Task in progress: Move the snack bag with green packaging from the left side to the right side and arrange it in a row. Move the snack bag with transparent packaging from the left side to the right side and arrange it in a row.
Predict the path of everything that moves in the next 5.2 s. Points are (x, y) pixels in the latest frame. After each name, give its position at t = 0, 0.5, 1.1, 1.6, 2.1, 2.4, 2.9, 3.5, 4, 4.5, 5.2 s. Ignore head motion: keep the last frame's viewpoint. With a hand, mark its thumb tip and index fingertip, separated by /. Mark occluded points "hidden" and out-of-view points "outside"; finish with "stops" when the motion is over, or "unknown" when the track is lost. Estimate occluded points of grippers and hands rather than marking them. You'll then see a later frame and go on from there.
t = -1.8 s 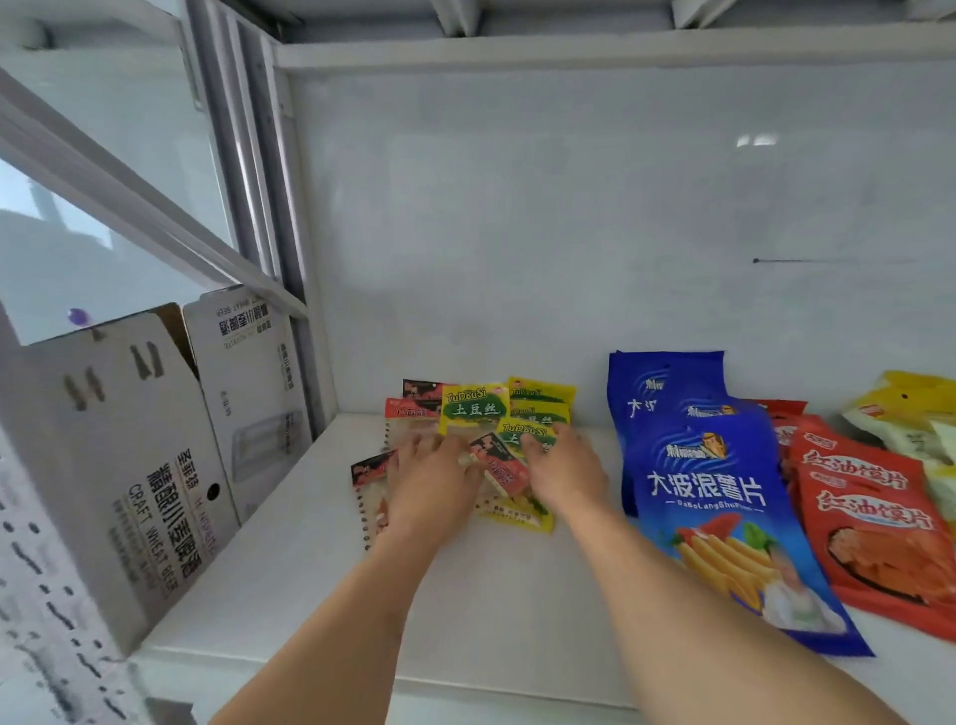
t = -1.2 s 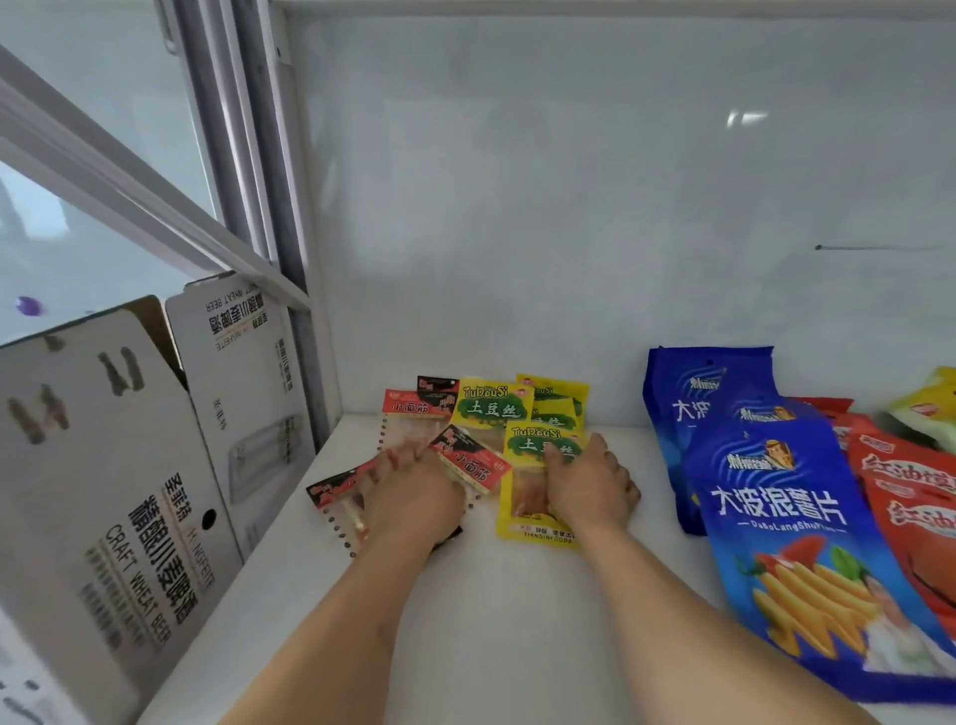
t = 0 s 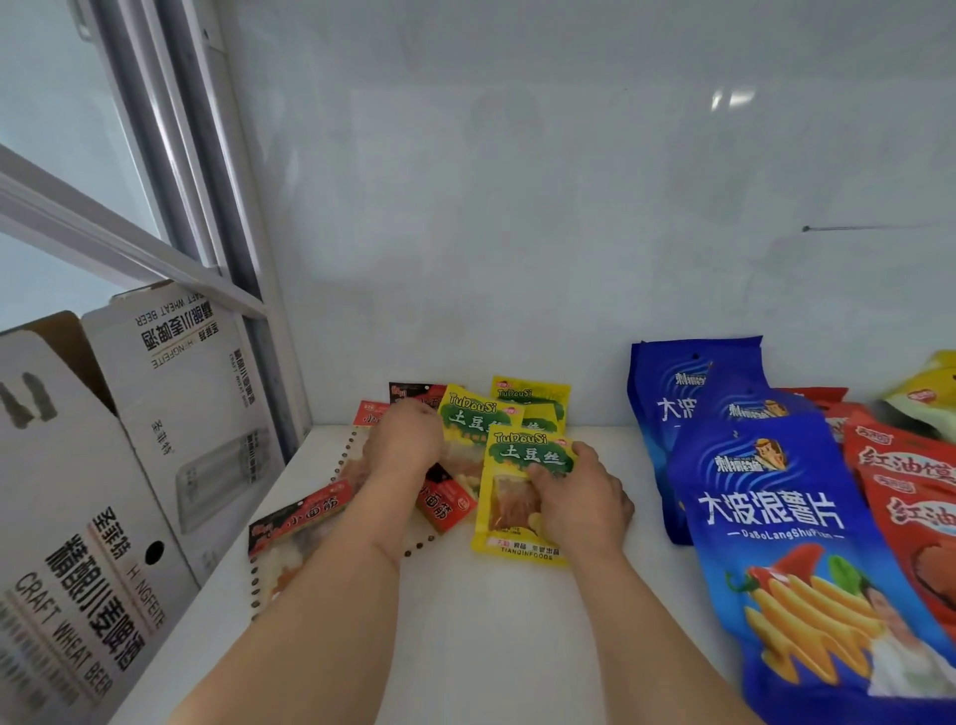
green and yellow potato shred packet: (468, 437) (467, 439) (442, 378) (525, 506) (529, 530) (534, 533) (553, 528) (574, 519) (580, 516) (562, 521) (563, 513)
green and yellow potato shred packet: (521, 495) (523, 495) (523, 493) (518, 460) (514, 427) (524, 428) (527, 428) (525, 434) (522, 438) (528, 435) (538, 430)
transparent snack packet with red top: (418, 511) (418, 511) (418, 511) (418, 511) (418, 511) (418, 511) (418, 511) (418, 511) (418, 511) (418, 511) (372, 527)
transparent snack packet with red top: (296, 553) (296, 553) (296, 553) (296, 553) (296, 553) (296, 553) (296, 553) (296, 553) (296, 553) (296, 553) (196, 647)
pair of green and yellow potato shred packets: (530, 405) (530, 405) (530, 405) (530, 405) (530, 405) (530, 405) (530, 405) (547, 395) (549, 402) (514, 393) (544, 399)
left hand: (420, 417)/(431, 414) (436, 442)/(440, 438) (403, 366)/(409, 364) (485, 487)/(483, 493) (509, 466)/(469, 434) (519, 460)/(488, 449) (538, 475)/(505, 428) (604, 528)/(548, 477) (593, 534)/(549, 478) (525, 485)/(500, 450) (292, 549)/(228, 526)
right hand: (536, 457)/(574, 441) (536, 458)/(573, 444) (566, 441)/(579, 441) (598, 405)/(559, 437) (568, 420)/(573, 435) (567, 423)/(576, 433) (555, 390)/(570, 403) (520, 407)/(552, 407) (522, 420)/(557, 418) (491, 380)/(520, 380) (415, 486)/(454, 450)

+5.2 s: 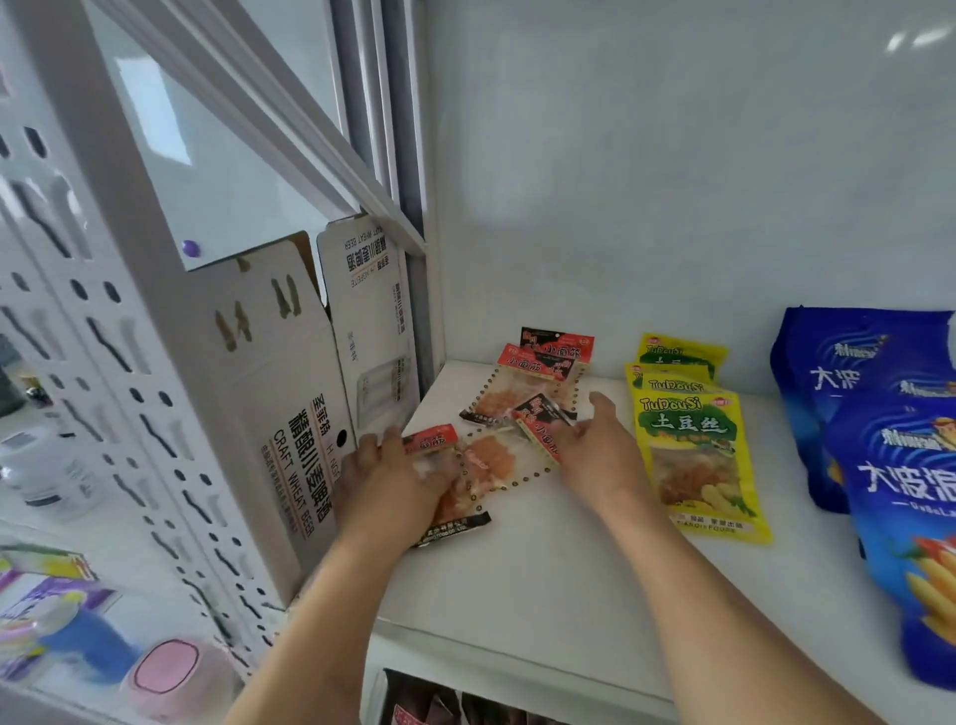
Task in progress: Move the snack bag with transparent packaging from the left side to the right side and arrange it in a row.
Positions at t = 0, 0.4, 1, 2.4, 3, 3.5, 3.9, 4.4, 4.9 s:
transparent snack packet with red top: (505, 451) (513, 462) (504, 485) (493, 450) (507, 455) (533, 479) (529, 484) (535, 487) (528, 482)
transparent snack packet with red top: (442, 486) (436, 489) (456, 508) (498, 371) (513, 380) (521, 390) (525, 395) (524, 394) (535, 396)
pair of transparent snack packets with red tops: (523, 378) (523, 378) (523, 378) (523, 378) (536, 352) (550, 365) stops
left hand: (452, 452)/(395, 428) (472, 462)/(378, 420) (517, 497)/(492, 390) (500, 414)/(458, 385) (497, 419)/(487, 408) (515, 430)/(505, 415) (536, 409)/(508, 398) (536, 404)/(512, 399) (525, 409)/(524, 400)
right hand: (556, 418)/(589, 392) (562, 419)/(564, 422) (566, 420)/(553, 423) (549, 351)/(559, 357) (577, 327)/(567, 361) (563, 376)/(571, 376) (561, 369)/(578, 369) (554, 360)/(573, 368) (559, 391)/(586, 382)

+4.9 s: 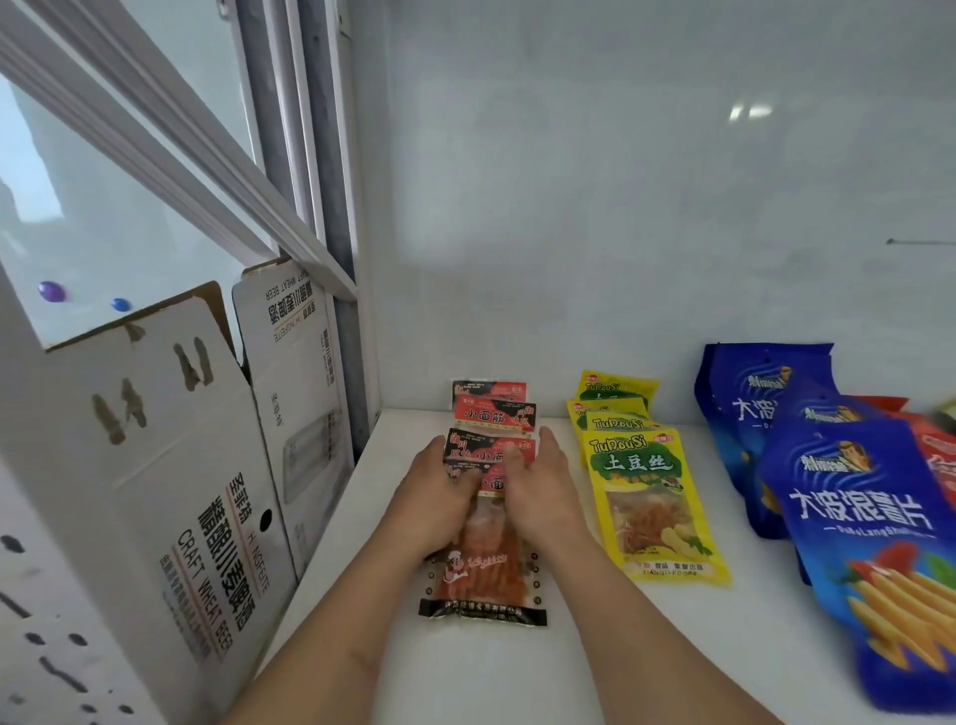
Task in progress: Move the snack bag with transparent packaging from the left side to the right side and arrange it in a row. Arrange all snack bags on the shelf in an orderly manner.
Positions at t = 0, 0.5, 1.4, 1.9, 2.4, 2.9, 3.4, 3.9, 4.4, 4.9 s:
green and yellow potato shred packet: (650, 501) (650, 501) (650, 501) (650, 501) (647, 510) (644, 513) (644, 535) (640, 536) (632, 532) (650, 538)
green and yellow potato shred packet: (617, 423) (617, 423) (617, 423) (617, 423) (621, 429) (605, 427) (602, 437) (619, 446) (625, 452) (641, 448)
transparent snack packet with red top: (485, 541) (496, 541) (509, 537) (470, 499) stops
pair of transparent snack packets with red tops: (493, 413) (473, 406) (467, 409) (485, 411) stops
pair of green and yellow potato shred packets: (614, 395) (614, 395) (614, 395) (614, 395) (621, 399) (616, 398) (607, 405) (611, 409) (601, 417) (619, 409)
left hand: (478, 462)/(476, 452) (509, 514)/(455, 465) (514, 520)/(472, 471) (554, 457)/(490, 405) (625, 381)/(595, 413) (603, 366)/(609, 395) (601, 378)/(612, 408) (623, 406)/(595, 407) (617, 426)/(587, 434) (631, 410)/(609, 417)
right hand: (511, 439)/(534, 425) (480, 395)/(501, 378) (462, 399)/(466, 392) (645, 413)/(665, 404) (639, 420)/(641, 427) (642, 396)/(651, 405) (638, 412)/(646, 419) (632, 478)/(674, 439) (634, 486)/(670, 453) (680, 480)/(690, 466)

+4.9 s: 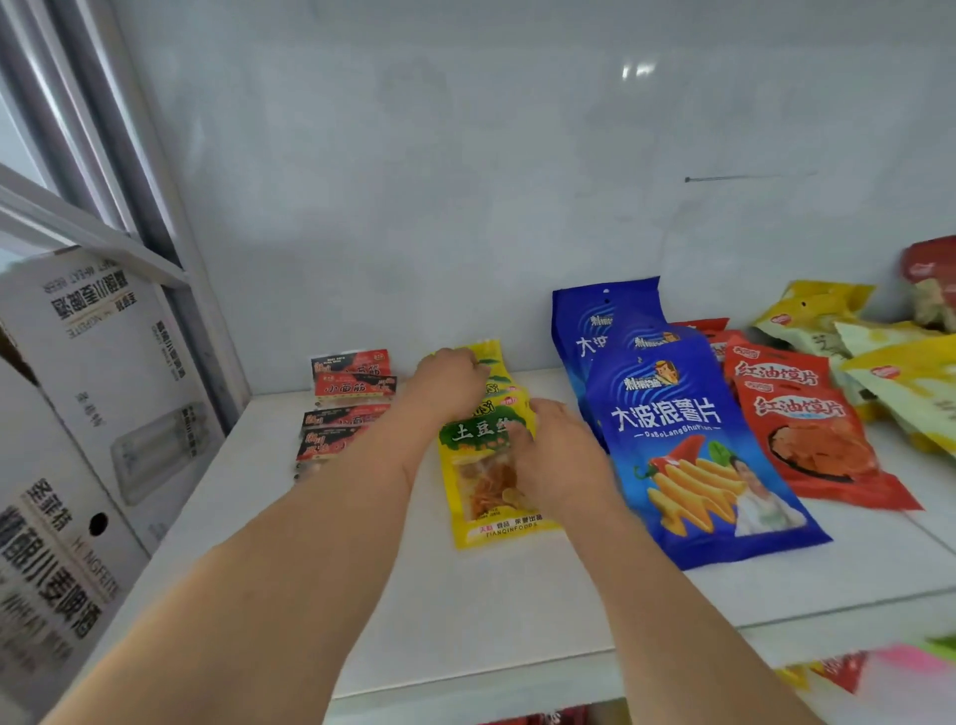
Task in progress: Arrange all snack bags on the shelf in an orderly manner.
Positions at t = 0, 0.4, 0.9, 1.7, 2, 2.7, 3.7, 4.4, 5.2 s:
green and yellow potato shred packet: (505, 396) (474, 394) stops
pair of green and yellow potato shred packets: (487, 363) (466, 364) stops
stack of blue potato chip bags: (680, 441) (657, 444) (659, 452) (649, 459) (643, 458) (648, 450) (642, 437) (655, 430) (656, 435)
stack of red snack bags: (799, 419) (799, 419) (799, 419) (799, 419) (799, 419) (799, 419) (799, 419) (799, 419) (774, 428)
left hand: (480, 361)/(468, 371) (579, 368)/(553, 359) (622, 375)/(615, 386) (601, 374)/(598, 387) (601, 375)/(591, 387) (619, 367)/(556, 344) (704, 437)/(641, 400) (693, 426)/(625, 388) (811, 405)/(738, 393)
right hand: (513, 416)/(530, 403) (669, 392)/(678, 375) (696, 366)/(700, 374) (669, 365)/(668, 362) (664, 367)/(664, 365) (648, 341)/(674, 310) (575, 351)/(567, 337) (698, 353)/(689, 351) (812, 383)/(813, 369)

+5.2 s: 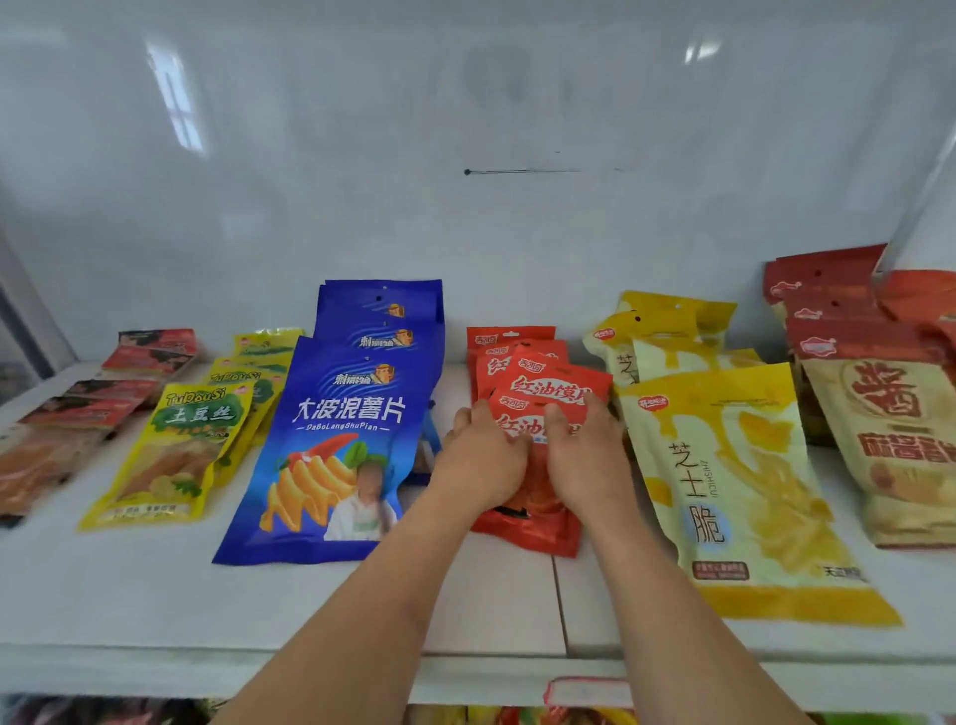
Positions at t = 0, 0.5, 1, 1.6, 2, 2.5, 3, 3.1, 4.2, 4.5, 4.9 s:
stack of red snack bags: (533, 448) (532, 450) (535, 452) (545, 448) (539, 442) (542, 452) (539, 443) (538, 442) (497, 445) stops
stack of yellow cheese crisp bags: (735, 478) (735, 478) (735, 478) (735, 478) (735, 478) (735, 478) (735, 478) (735, 478) (724, 484) (723, 469) (713, 467)
left hand: (529, 427)/(495, 406) (527, 416)/(498, 398) (516, 415)/(487, 391) (547, 428)/(510, 383) (544, 426)/(519, 403) (540, 438)/(519, 407) (540, 437)/(518, 407) (541, 433)/(518, 404) (699, 413)/(645, 387) (698, 388)/(671, 365) (680, 390)/(652, 364)
right hand: (553, 402)/(585, 389) (552, 384)/(562, 379) (549, 379)/(561, 379) (542, 350)/(553, 367) (497, 337)/(518, 332) (495, 351)/(514, 370) (504, 346)/(513, 347) (510, 343)/(514, 345) (745, 386)/(767, 363) (740, 377)/(763, 363) (719, 379)/(740, 373)

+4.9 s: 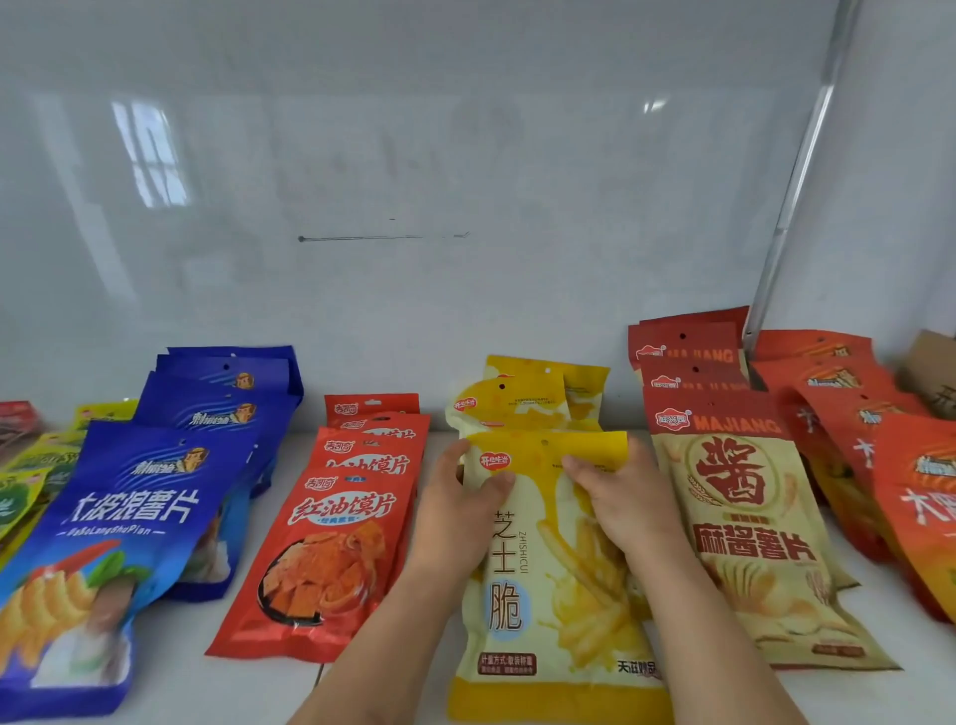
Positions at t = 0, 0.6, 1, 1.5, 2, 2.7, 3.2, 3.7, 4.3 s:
stack of yellow cheese crisp bags: (550, 561) (551, 562) (551, 553) (551, 558) (550, 562) (543, 560) (537, 538) (532, 553) (535, 555)
left hand: (512, 472)/(490, 441) (502, 444)/(498, 445) (486, 423)/(492, 435) (494, 434)/(493, 429) (512, 458)/(513, 433) (514, 447)/(507, 450) (500, 438)/(495, 448) (499, 476)/(506, 481) (585, 549)/(544, 478)
right hand: (562, 456)/(587, 449) (557, 455)/(587, 459) (559, 443)/(577, 442) (556, 453)/(572, 439) (552, 459)/(561, 454) (552, 473)/(573, 471) (546, 476)/(561, 477) (535, 473)/(563, 465) (514, 468)/(550, 464)

